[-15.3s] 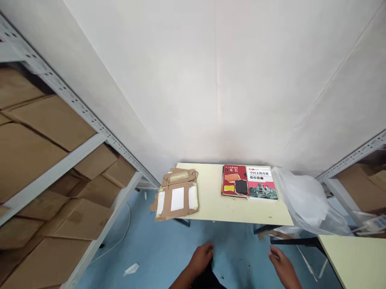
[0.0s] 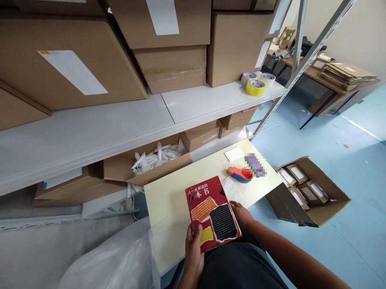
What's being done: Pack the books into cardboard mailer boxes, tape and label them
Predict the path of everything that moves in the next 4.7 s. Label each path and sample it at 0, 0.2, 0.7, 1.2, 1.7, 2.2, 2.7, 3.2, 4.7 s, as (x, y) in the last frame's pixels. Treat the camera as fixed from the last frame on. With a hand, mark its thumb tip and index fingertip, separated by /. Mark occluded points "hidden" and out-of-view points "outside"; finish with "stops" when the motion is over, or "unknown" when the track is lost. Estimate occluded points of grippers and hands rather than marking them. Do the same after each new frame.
red book: (212, 213) (222, 206) (224, 199) (223, 200) (220, 198) (203, 214) (199, 215) (199, 215) (188, 220)
white foam wrap sheet: (184, 233) (184, 233) (219, 207) (217, 210) (226, 207) (197, 221) (193, 221) (197, 219) (185, 227)
left hand: (200, 223)/(198, 220) (215, 214)/(212, 212) (220, 210)/(217, 210) (221, 214)/(213, 203) (226, 199)/(223, 193) (198, 216)/(198, 213) unknown
right hand: (231, 213)/(226, 204) (242, 196)/(239, 190) (236, 193)/(237, 195) (234, 192)/(236, 194) (229, 198)/(223, 192) (213, 211)/(211, 206) (212, 219)/(212, 213) (213, 220)/(213, 217) (190, 239)/(191, 229)

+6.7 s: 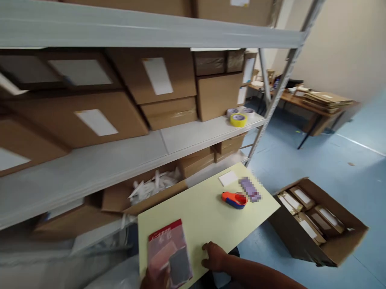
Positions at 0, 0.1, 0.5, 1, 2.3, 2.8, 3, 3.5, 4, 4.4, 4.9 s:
red book: hidden (169, 259) (172, 256) (167, 243) (164, 232) stops
white foam wrap sheet: hidden (169, 262) (172, 258) (167, 245) (164, 235) stops
right hand: (204, 266)/(201, 249) (201, 268)/(197, 251) (185, 268)/(185, 254) (173, 251)/(178, 243) (198, 288)/(202, 278) unknown

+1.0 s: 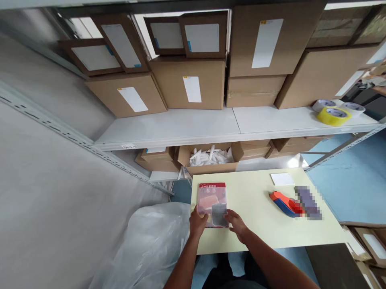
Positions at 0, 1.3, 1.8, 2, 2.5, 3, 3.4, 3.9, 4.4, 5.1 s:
red book: (212, 205) (210, 195) stops
white foam wrap sheet: (212, 206) (211, 197) stops
right hand: (223, 214)/(224, 210) (238, 255)/(238, 249) unknown

